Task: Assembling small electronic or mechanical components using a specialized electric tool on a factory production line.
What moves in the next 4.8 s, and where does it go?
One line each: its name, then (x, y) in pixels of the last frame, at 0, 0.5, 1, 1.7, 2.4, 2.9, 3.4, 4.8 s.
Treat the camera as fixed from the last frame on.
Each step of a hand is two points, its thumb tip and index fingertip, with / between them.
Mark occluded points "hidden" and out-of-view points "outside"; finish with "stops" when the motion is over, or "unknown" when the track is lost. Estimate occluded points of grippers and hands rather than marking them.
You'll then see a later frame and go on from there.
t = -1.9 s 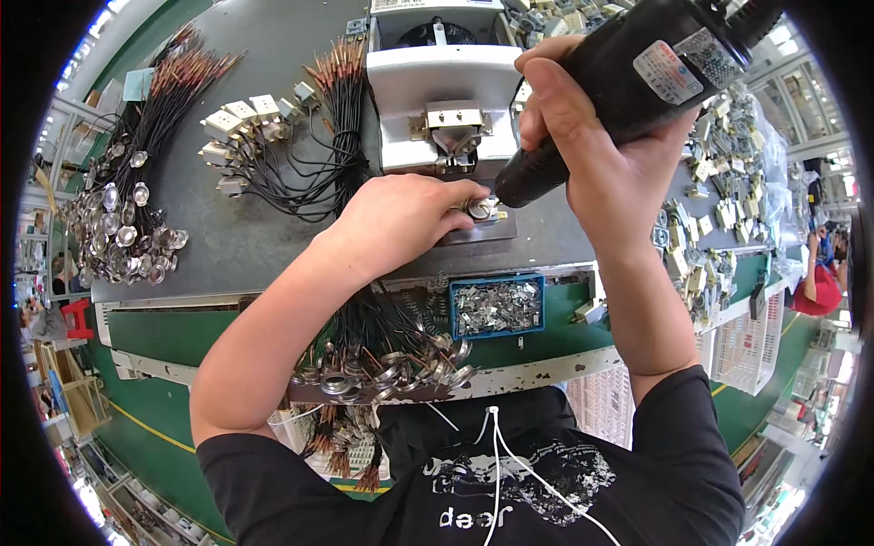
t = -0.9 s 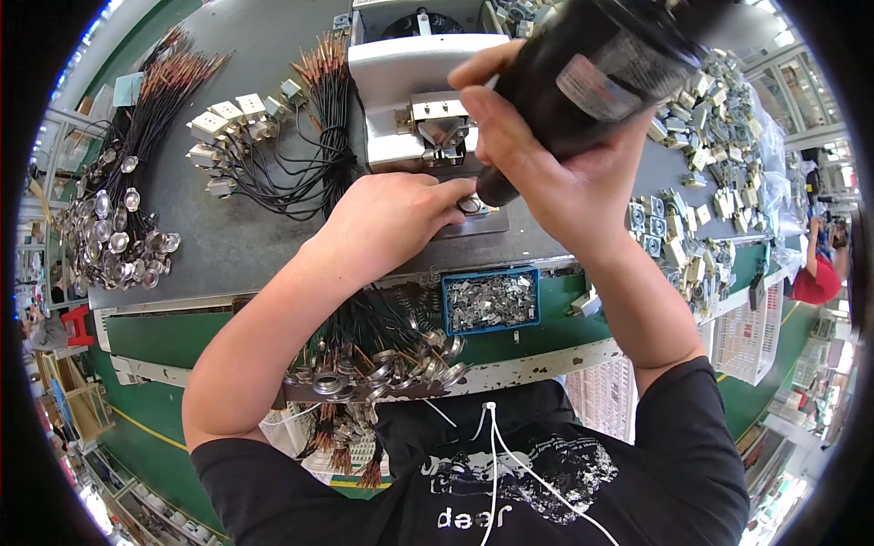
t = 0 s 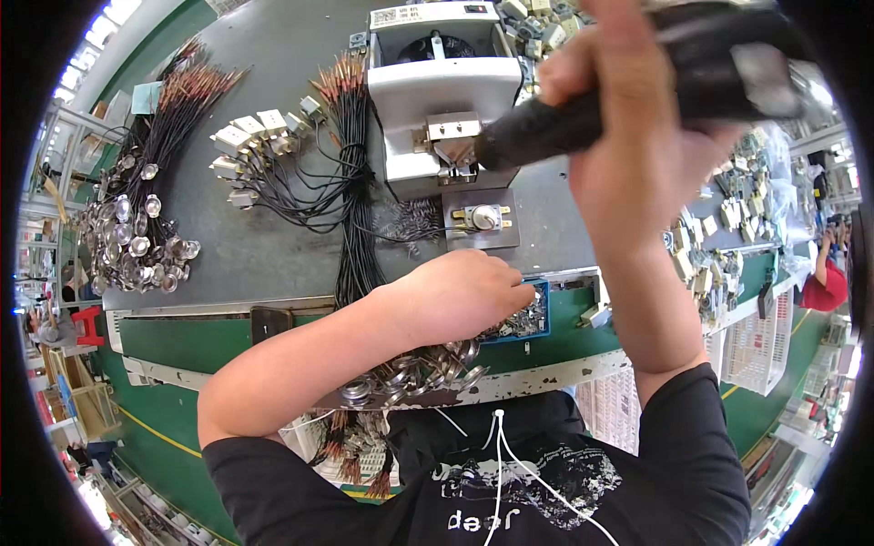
black electric screwdriver: (642, 93) (567, 33) (497, 10) (548, 21) (572, 21) (544, 25) (553, 55) (595, 96)
left hand: (496, 310)/(504, 301) (491, 308)/(494, 296) (454, 239)/(448, 230) (457, 236)/(444, 229) (468, 239)/(457, 229) (465, 238)/(460, 225) (452, 240)/(455, 233) (467, 237)/(463, 207)
right hand: (587, 4)/outside (436, 30)/outside (383, 1)/outside (420, 17)/outside (443, 18)/outside (403, 41)/outside (415, 74)/outside (499, 106)/(501, 71)

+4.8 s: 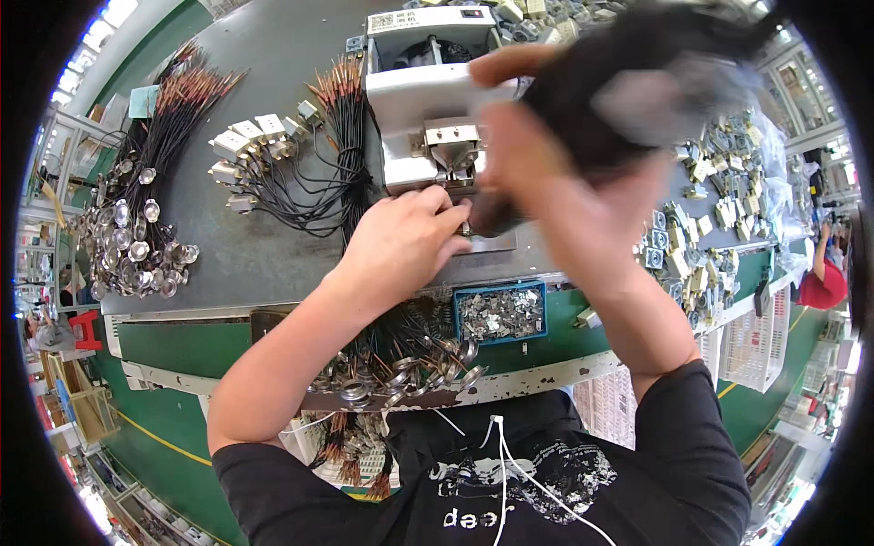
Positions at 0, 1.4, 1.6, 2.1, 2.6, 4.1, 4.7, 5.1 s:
black electric screwdriver: (608, 106) (581, 72) stops
thermostat body with brass terminals: hidden (584, 184) (558, 272) (530, 270) (478, 227) (488, 220) stops
black capillary tube with metal disc: hidden hidden hidden hidden hidden (422, 324) (490, 246) (487, 266)
left hand: (469, 240)/(465, 209) (348, 219)/(345, 199) (381, 212)/(376, 202) (381, 213)/(374, 200) (363, 209)/(359, 188) (366, 323)/(387, 310) (448, 220)/(447, 203) (478, 221)/(476, 213)
right hand: (509, 113)/(511, 77) (577, 188)/(569, 154) (562, 268)/(536, 238) (532, 290)/(525, 245) (511, 236)/(466, 216) (427, 332)/(433, 313) (528, 276)/(504, 247) (518, 290)/(504, 265)

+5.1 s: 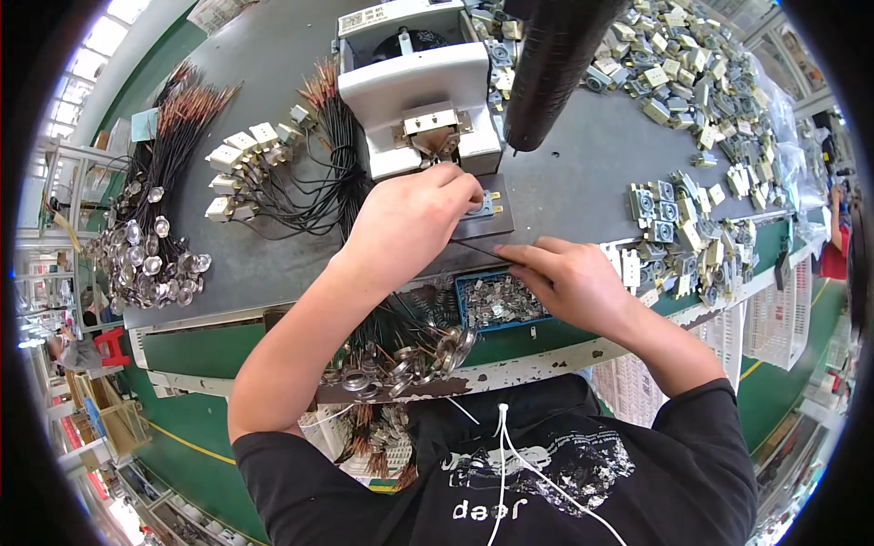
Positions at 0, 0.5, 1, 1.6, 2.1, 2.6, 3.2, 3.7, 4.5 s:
black electric screwdriver: (557, 55) (557, 55) (557, 55) (557, 55) (557, 55) (557, 55) (615, 56) (557, 24) (535, 14)
black capillary tube with metal disc: (483, 251) (489, 254) (499, 220) (486, 244) (481, 262) (472, 207) stops
left hand: (468, 207)/(466, 200) (472, 213)/(467, 200) (468, 254)/(467, 236) (462, 267)/(446, 250) (465, 278)/(448, 259) (468, 221)/(470, 191) stops
right hand: (518, 274)/(501, 250) (525, 278)/(509, 252) (530, 204)/(518, 178) (504, 265)/(489, 217) (499, 270)/(475, 239) (698, 46)/outside outside (388, 25)/(416, 1) (388, 25)/outside

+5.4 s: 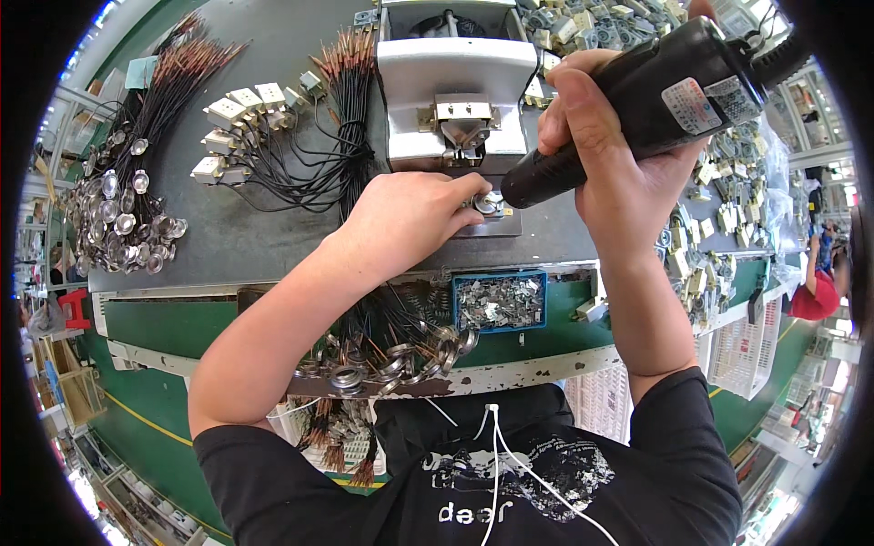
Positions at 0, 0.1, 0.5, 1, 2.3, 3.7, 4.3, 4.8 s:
black electric screwdriver: (635, 112) (635, 112) (649, 119) (665, 114) (539, 7) (631, 106) (612, 119) (632, 62)
left hand: (476, 220)/(473, 191) (476, 219)/(472, 191) (476, 221)/(475, 191) (477, 218)/(476, 192) (474, 220)/(475, 191) (475, 219)/(477, 192) (470, 219)/(474, 190) (476, 307)/(478, 303)
right hand: (568, 83)/(646, 6) (565, 85)/(684, 6) (578, 86)/(696, 15) (647, 63)/(637, 32) outside (532, 94)/(539, 80) (509, 116)/(528, 92) outside

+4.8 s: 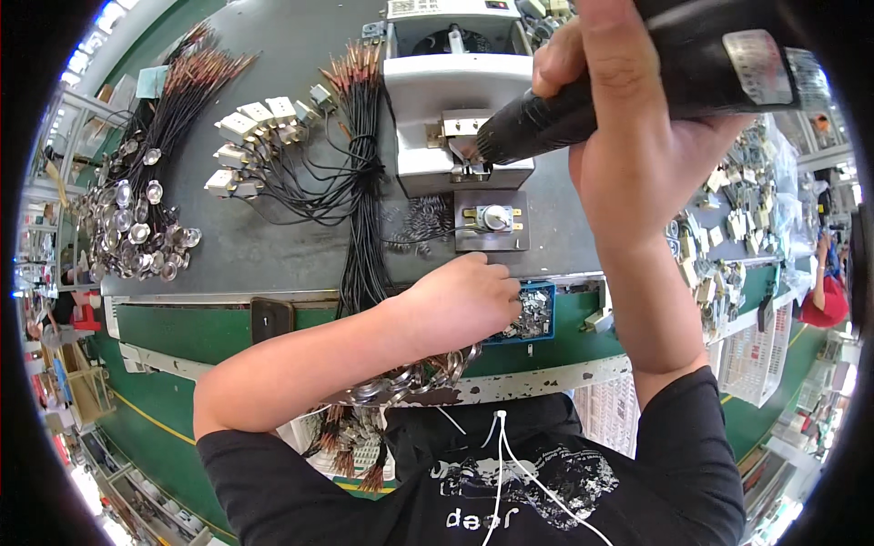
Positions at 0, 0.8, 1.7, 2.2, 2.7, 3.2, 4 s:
black electric screwdriver: (642, 82) (618, 81) (641, 71) (579, 40) (614, 94) (557, 89) (548, 98)
left hand: (488, 317)/(489, 313) (470, 221)/(470, 217) (469, 234)/(472, 228) (472, 236)/(474, 229) (467, 235)/(472, 228) (468, 234)/(470, 226) (481, 225)/(471, 199)
right hand: (547, 13)/outside (487, 64)/(539, 17) (527, 19)/outside (463, 7)/outside (493, 92)/(516, 73) (445, 114)/(471, 89) (439, 147)/(453, 113)

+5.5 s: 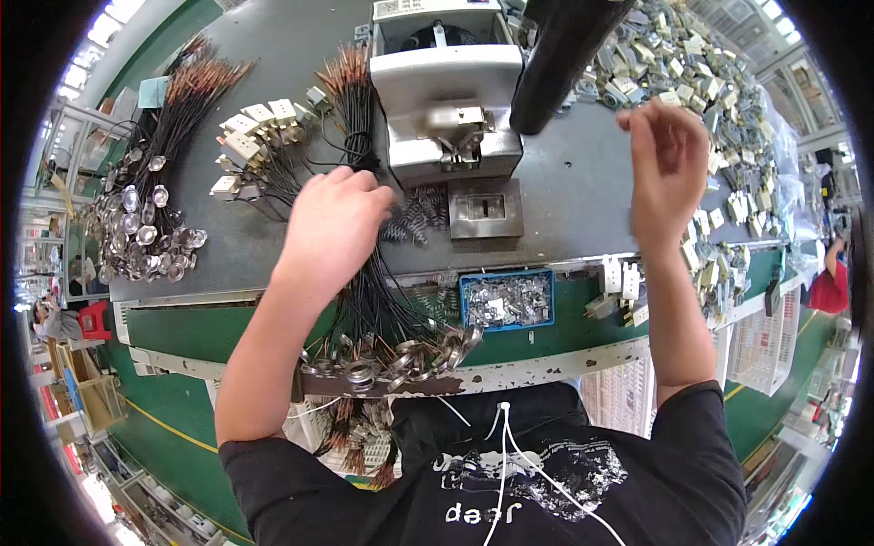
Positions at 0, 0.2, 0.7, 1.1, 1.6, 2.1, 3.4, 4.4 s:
thermostat body with brass terminals: hidden hidden hidden (578, 186) (503, 206) (484, 205) stops
black capillary tube with metal disc: hidden hidden hidden hidden hidden hidden (415, 279) (488, 257)
left hand: (378, 215)/(380, 204) (396, 212)/(396, 200) (404, 212)/(403, 199) (407, 206)/(405, 188) (369, 202)/(371, 179) (372, 263)/(390, 248) (363, 308)/(383, 297) (477, 208)/(474, 192)
right hand: (617, 142)/(626, 122) (558, 36)/(561, 14) (570, 119)/(562, 90) (579, 211)/(590, 160) (520, 224)/(504, 192) (501, 237)/(484, 208) (429, 300)/(432, 289) (503, 291)/(485, 247)

